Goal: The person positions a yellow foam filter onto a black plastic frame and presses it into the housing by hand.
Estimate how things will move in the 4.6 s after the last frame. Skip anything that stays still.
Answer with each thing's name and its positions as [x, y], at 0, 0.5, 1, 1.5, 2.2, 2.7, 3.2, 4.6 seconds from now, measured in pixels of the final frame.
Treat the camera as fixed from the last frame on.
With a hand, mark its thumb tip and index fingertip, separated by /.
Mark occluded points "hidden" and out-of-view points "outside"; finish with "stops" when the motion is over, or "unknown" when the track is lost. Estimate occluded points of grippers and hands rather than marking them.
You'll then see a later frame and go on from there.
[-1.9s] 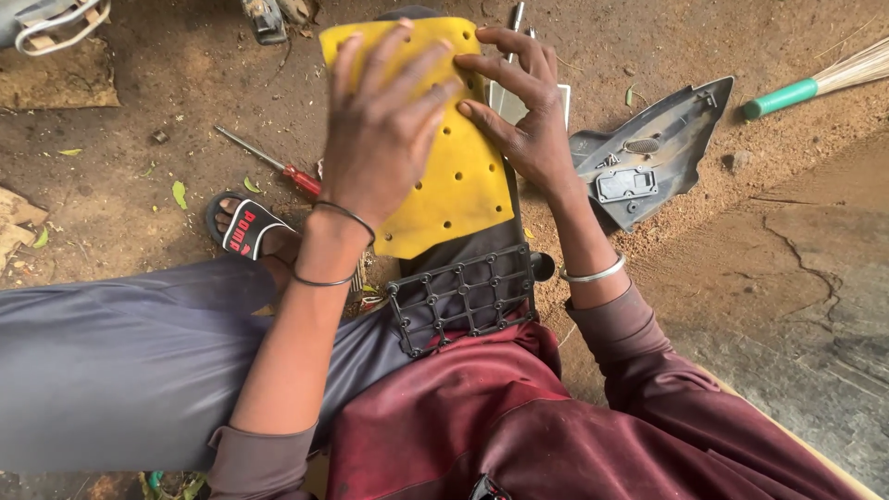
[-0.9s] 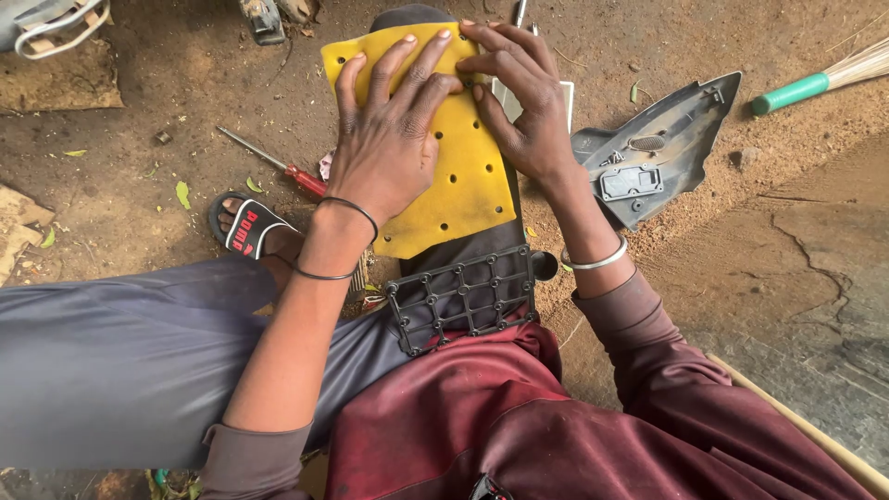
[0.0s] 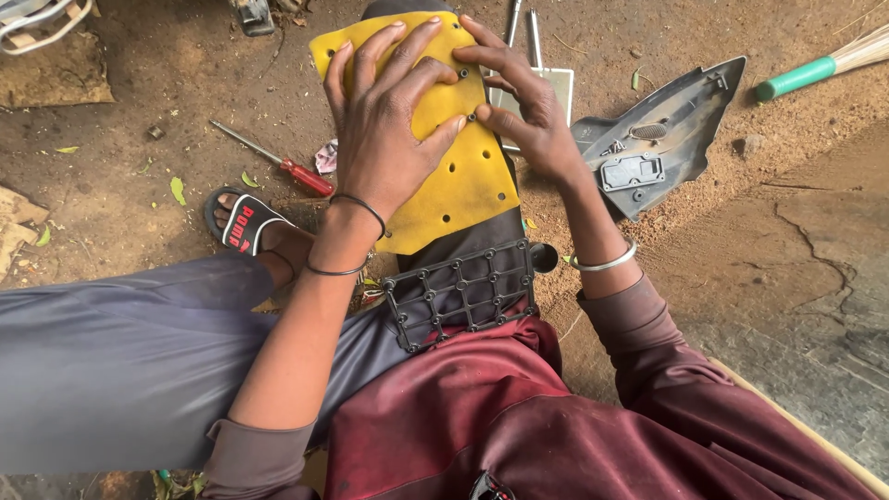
yellow perforated foam filter: [431, 131] [430, 130] [428, 130] [420, 126] [416, 123] [409, 121] [413, 122] [417, 127]
left hand: [461, 122]/[446, 90] [483, 155]/[451, 84] [472, 165]/[450, 86] [465, 160]/[455, 99] [475, 204]/[458, 124] [476, 215]/[457, 127] [468, 206]/[462, 126] [474, 208]/[462, 127]
right hand: [478, 117]/[461, 59] [475, 114]/[469, 58] [483, 174]/[473, 62] [479, 157]/[494, 81] [488, 202]/[477, 149] [476, 198]/[467, 155] [477, 195]/[469, 161] [488, 203]/[478, 170]

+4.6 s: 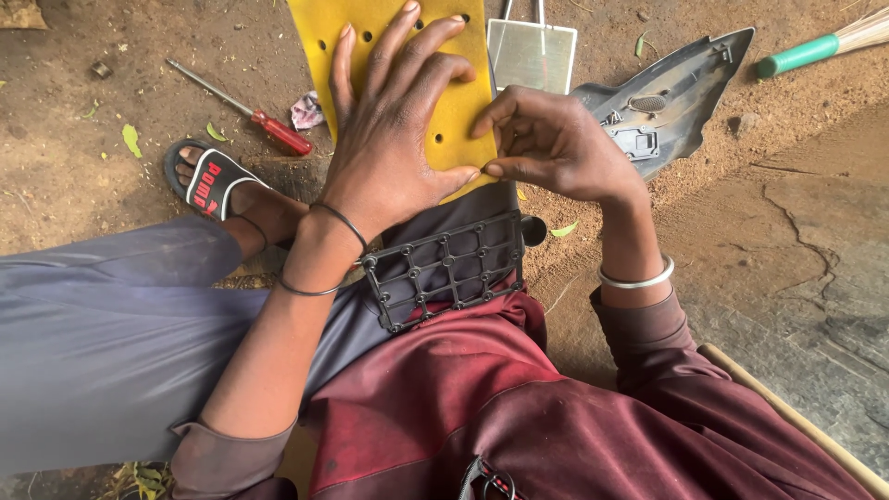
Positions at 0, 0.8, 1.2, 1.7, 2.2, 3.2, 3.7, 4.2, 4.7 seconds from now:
yellow perforated foam filter: [414, 83] [411, 85] [428, 96] [466, 10] [393, 9] outside outside outside outside
left hand: [473, 179]/[466, 87] [472, 170]/[460, 82] [434, 192]/[486, 82] [478, 92]/[551, 21] [409, 98]/outside [401, 65]/outside [394, 103]/[349, 11] [389, 76]/[379, 68] [378, 73]/[365, 71]
right hand: [488, 174]/[480, 137] [468, 177]/[479, 150] [478, 192]/[474, 174] [489, 156]/[481, 135] [449, 139]/[435, 113] [422, 79]/[422, 48] [455, 91]/[453, 61] [448, 90]/[452, 65] [445, 87]/[453, 66]

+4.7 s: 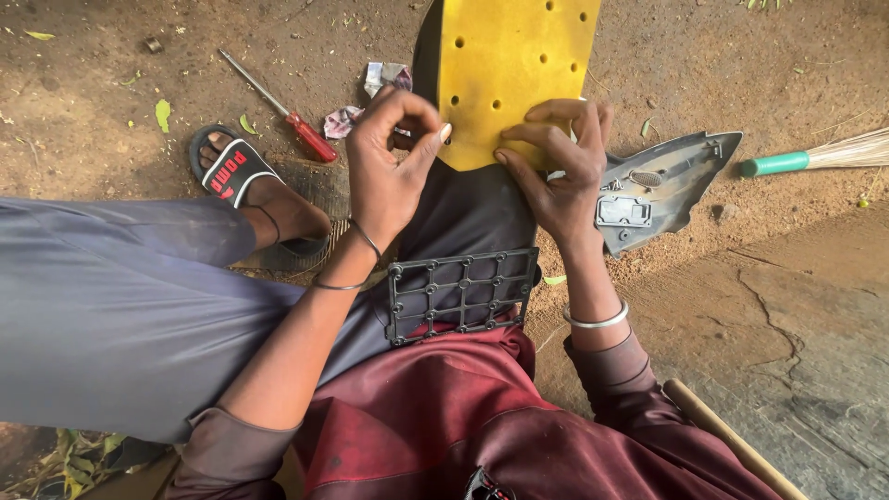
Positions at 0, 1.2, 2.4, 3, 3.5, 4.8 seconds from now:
left hand: [445, 128]/[435, 125] [465, 153]/[462, 131] [476, 154]/[479, 76] [485, 101]/[470, 77] [487, 104]/[492, 80] [485, 112]/[484, 83]
right hand: [497, 153]/[511, 138] [495, 123]/[504, 104] [503, 124]/[481, 100] [507, 102]/[510, 83] [505, 112]/[511, 86] [534, 113]/[540, 96]

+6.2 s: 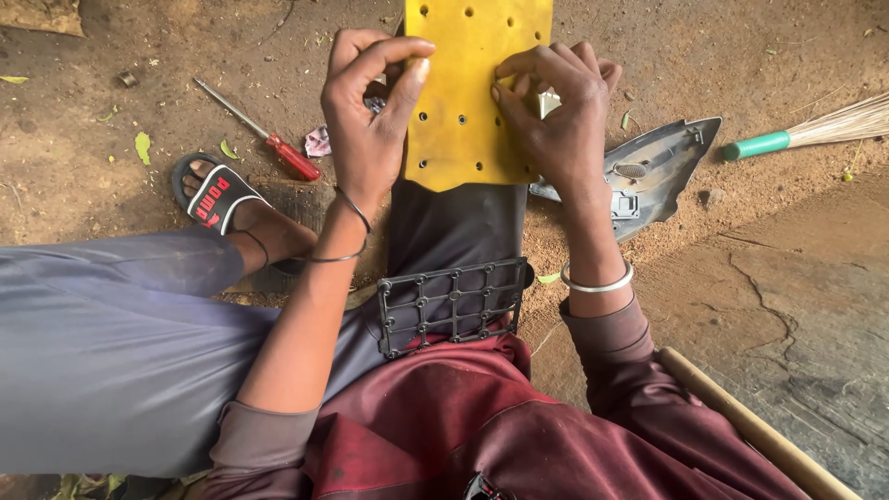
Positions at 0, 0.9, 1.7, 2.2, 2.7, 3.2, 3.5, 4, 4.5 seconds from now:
yellow perforated foam filter: [475, 72] [474, 74] [470, 78] [474, 80] [472, 86] [470, 87] [476, 85] [478, 86] [480, 92]
left hand: [426, 68]/[426, 56] [428, 85]/[424, 62] [425, 93]/[417, 57] [424, 90]/[433, 33] [437, 52]/[431, 26] [459, 42]/[440, 31] [465, 45]/[456, 26] [470, 51]/[460, 29] [462, 57]/[454, 36]
right hand: [501, 90]/[504, 79] [506, 93]/[504, 74] [525, 83]/[518, 69] [518, 61]/[510, 30] [498, 54]/[500, 32] [498, 51]/[492, 33] [486, 46]/[494, 25] [501, 23]/outside [511, 3]/outside

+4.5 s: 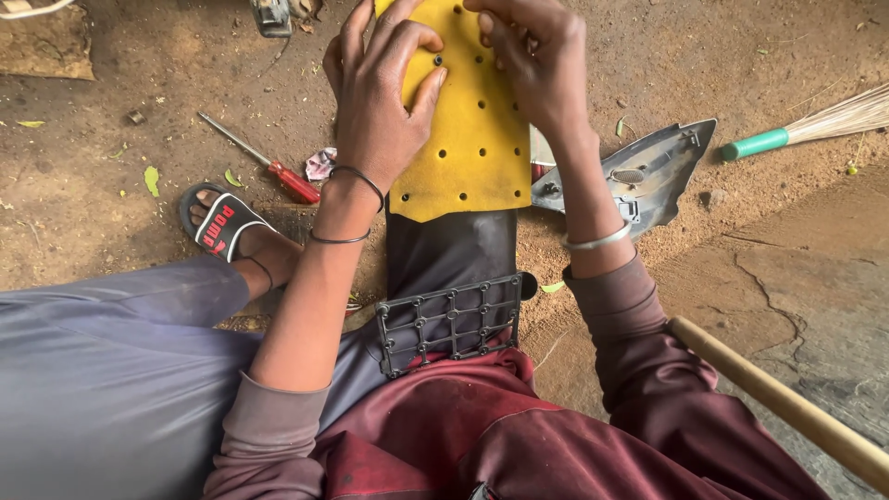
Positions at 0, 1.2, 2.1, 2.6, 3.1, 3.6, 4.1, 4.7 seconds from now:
yellow perforated foam filter: [460, 106] [466, 130] [470, 136] [416, 145] [337, 158] [215, 178] [285, 199] [348, 202]
black plastic grid frame: [450, 322] [450, 322] [450, 322] [435, 314] [572, 171] [479, 106] [493, 125] [667, 47]
left hand: [440, 73]/[429, 55] [422, 66]/outside [418, 70]/[409, 39] unknown
right hand: [482, 18]/[472, 2] [473, 45]/[472, 27] [471, 52]/[469, 31] [457, 261]/[453, 254] [515, 236]/[511, 210] [469, 164]/[467, 148] [618, 44]/[624, 36] [669, 248]/[698, 222]

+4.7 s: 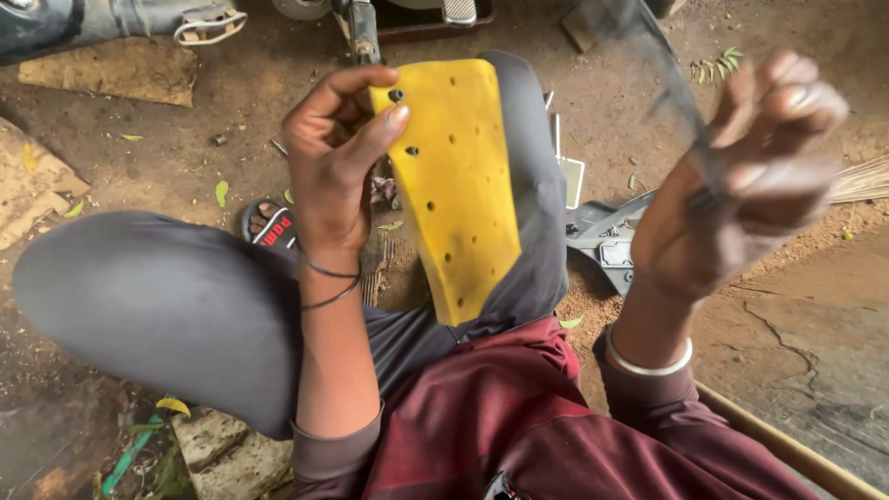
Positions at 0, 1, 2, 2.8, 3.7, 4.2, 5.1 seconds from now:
yellow perforated foam filter: [456, 178] [463, 200] [475, 205] [465, 122] [504, 172] [508, 178] [494, 177]
black plastic grid frame: [674, 83] [503, 176] [500, 208] [475, 147] [499, 180] [500, 190] [509, 201]
left hand: [403, 118]/[393, 83] [457, 144]/[458, 115] [482, 152]/[481, 116] [459, 149]/[458, 89] [519, 227]/[526, 210] [514, 226]/[520, 209] [508, 241]/[515, 219]
right hand: [688, 180]/[704, 166] [511, 164]/[505, 109] [481, 207]/[499, 120] [501, 162]/[521, 125] [518, 230]/[546, 216] [534, 237]/[559, 224] [549, 228]/[542, 212]

